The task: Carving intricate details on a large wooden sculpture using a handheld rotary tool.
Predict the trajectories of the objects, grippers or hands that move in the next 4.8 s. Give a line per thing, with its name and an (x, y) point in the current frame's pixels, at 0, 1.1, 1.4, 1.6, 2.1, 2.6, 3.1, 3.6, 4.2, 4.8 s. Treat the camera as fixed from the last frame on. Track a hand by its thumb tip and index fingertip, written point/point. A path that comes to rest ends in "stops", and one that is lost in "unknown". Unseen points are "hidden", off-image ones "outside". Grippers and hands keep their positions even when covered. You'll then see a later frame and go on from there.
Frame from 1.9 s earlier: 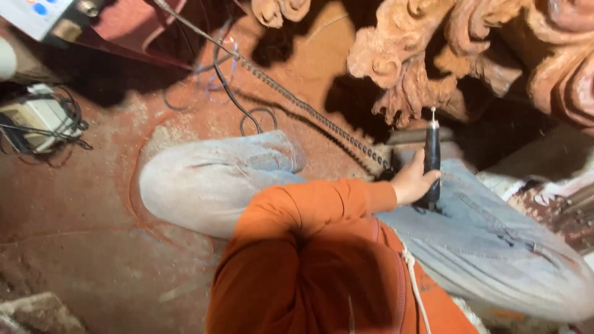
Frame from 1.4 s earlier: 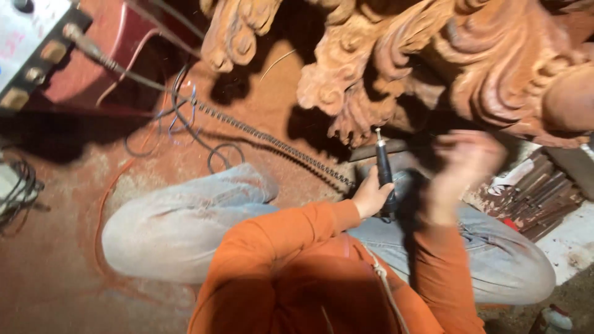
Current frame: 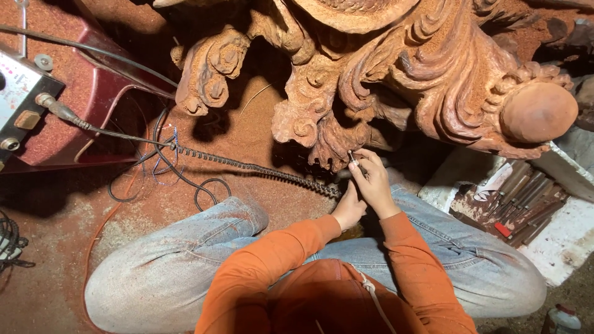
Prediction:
left hand: (364, 201)/(352, 180) (365, 193)/(350, 172) (365, 193)/(349, 173) (364, 193)/(348, 173) (366, 191)/(350, 170) (367, 189)/(351, 171) (370, 193)/(354, 172) (364, 196)/(350, 177) (367, 193)/(352, 175) (364, 180)/(361, 171)
right hand: (348, 166)/(352, 169) (353, 163)/(356, 165) (353, 163)/(355, 165) (353, 162)/(355, 164) (354, 161)/(355, 162) (354, 161)/(355, 163) (353, 161)/(354, 164) (353, 162)/(354, 164) (357, 159)/(358, 162) (367, 151)/(364, 157)

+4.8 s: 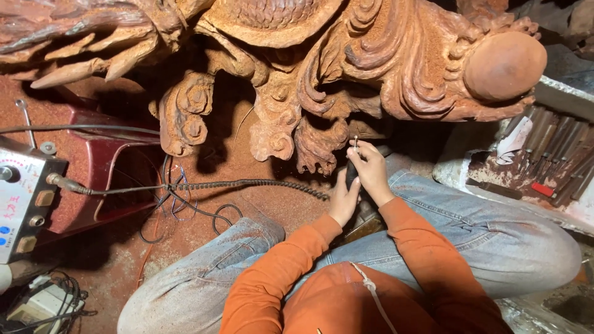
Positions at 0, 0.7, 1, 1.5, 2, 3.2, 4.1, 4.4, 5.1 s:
left hand: (356, 178)/(353, 171) (349, 179)/(344, 167) (347, 182)/(342, 170) (345, 183)/(340, 170) (342, 186)/(338, 172) (344, 187)/(340, 173) (345, 186)/(341, 174) (345, 186)/(342, 175) (350, 188)/(346, 175)
right hand: (348, 151)/(348, 157) (344, 151)/(344, 161) (343, 154)/(342, 164) (342, 155)/(342, 164) (337, 158)/(339, 166) (337, 158)/(338, 168) (334, 159)/(337, 169) (332, 158)/(335, 169) (330, 161)/(337, 170)

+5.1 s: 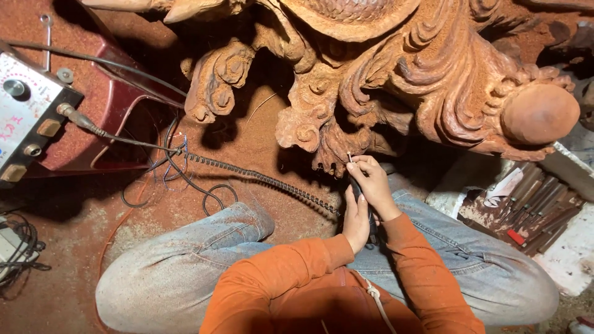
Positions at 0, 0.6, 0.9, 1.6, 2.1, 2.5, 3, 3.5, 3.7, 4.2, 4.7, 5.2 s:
black rotary carving handpiece: (358, 193) (359, 192) (360, 190) (359, 189) (357, 187) (357, 187) (358, 187) (360, 191) (373, 191) (376, 188) (375, 183) (372, 181)
left hand: (360, 197)/(357, 183) (361, 195)/(359, 184) (362, 194)/(360, 183) (360, 193)/(357, 182) (359, 191)/(355, 178) (359, 192)/(356, 178) (360, 192)/(356, 179) (363, 197)/(358, 183) (380, 203)/(372, 192) (389, 201)/(385, 194) (383, 195)/(379, 189) (381, 196)/(378, 188)
right hand: (348, 166)/(351, 177) (350, 164)/(351, 176) (351, 163)/(352, 172) (347, 162)/(352, 173) (344, 161)/(350, 173) (345, 161)/(350, 173) (345, 160)/(350, 171) (347, 165)/(351, 175) (354, 168)/(360, 175) (353, 167)/(364, 175) (352, 159)/(363, 168) (350, 157)/(364, 167)

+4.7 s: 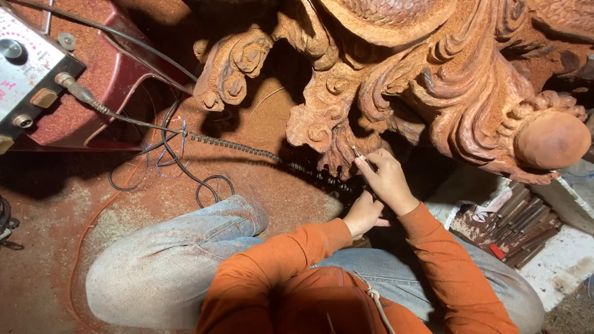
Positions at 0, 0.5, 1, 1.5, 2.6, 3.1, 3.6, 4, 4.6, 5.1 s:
black rotary carving handpiece: (375, 187) (373, 185) (373, 183) (372, 181) (373, 179) (374, 178) (373, 177) (373, 177) (373, 182) (388, 211)
left hand: (381, 200)/(376, 194) (380, 201)/(375, 192) (378, 200)/(375, 192) (379, 196)/(376, 189) (380, 194)/(376, 188) (381, 195)/(377, 188) (382, 192)/(379, 187) (381, 192)/(380, 188) (382, 199)/(383, 194) (400, 220)/(392, 212)
right hand: (357, 161)/(366, 171) (355, 159)/(367, 171) (354, 157)/(367, 169) (353, 154)/(367, 166) (351, 152)/(367, 164) (351, 153)/(367, 165) (348, 149)/(365, 162) (347, 149)/(364, 161) (348, 156)/(366, 167) (363, 180)/(367, 196)

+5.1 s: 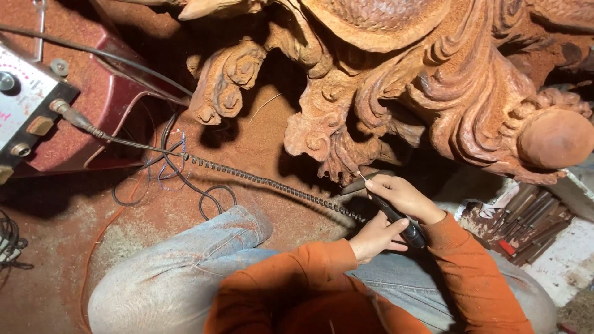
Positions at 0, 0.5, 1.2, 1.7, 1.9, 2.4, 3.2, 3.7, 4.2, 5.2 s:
black rotary carving handpiece: (392, 213) (377, 214) (355, 204) (349, 206) (350, 205) (347, 204) (323, 183) (323, 183) (325, 186) (330, 197)
left hand: (404, 221)/(396, 213) (387, 212)/(387, 216) (371, 211)/(362, 224) (358, 210)/(357, 216) (361, 210)/(356, 220) (359, 209)/(354, 215) (322, 189)/(318, 168) (323, 189)/(318, 168) (325, 192)/(319, 170) (330, 204)/(323, 182)
right hand: (364, 183)/(370, 199) (362, 184)/(360, 193) (365, 185)/(348, 182) (358, 187)/(345, 184) (358, 186)/(345, 182) (356, 182)/(341, 181) (324, 166)/(323, 184) (324, 165)/(324, 183) (324, 167)/(324, 185) (327, 180)/(328, 195)

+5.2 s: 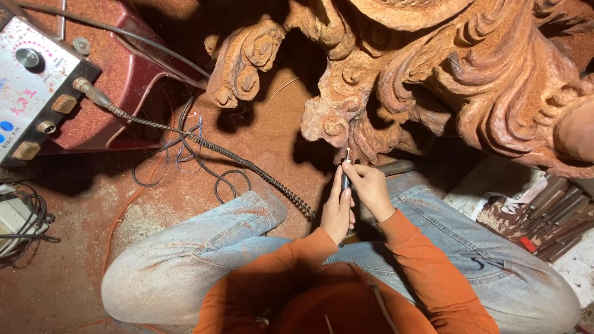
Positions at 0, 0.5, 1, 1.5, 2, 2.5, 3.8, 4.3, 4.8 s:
left hand: (345, 191)/(339, 169) (345, 194)/(338, 172) (345, 196)/(337, 175) (347, 186)/(339, 160) (349, 181)/(340, 154) (349, 182)/(340, 155) (348, 187)/(340, 166) (349, 183)/(341, 162) (348, 182)/(340, 161)
right hand: (343, 166)/(344, 182) (342, 169)/(344, 185) (342, 172)/(344, 186) (347, 159)/(348, 173) (349, 155)/(349, 172) (348, 156)/(347, 174) (343, 164)/(344, 176) (345, 160)/(345, 175) (343, 160)/(343, 174)

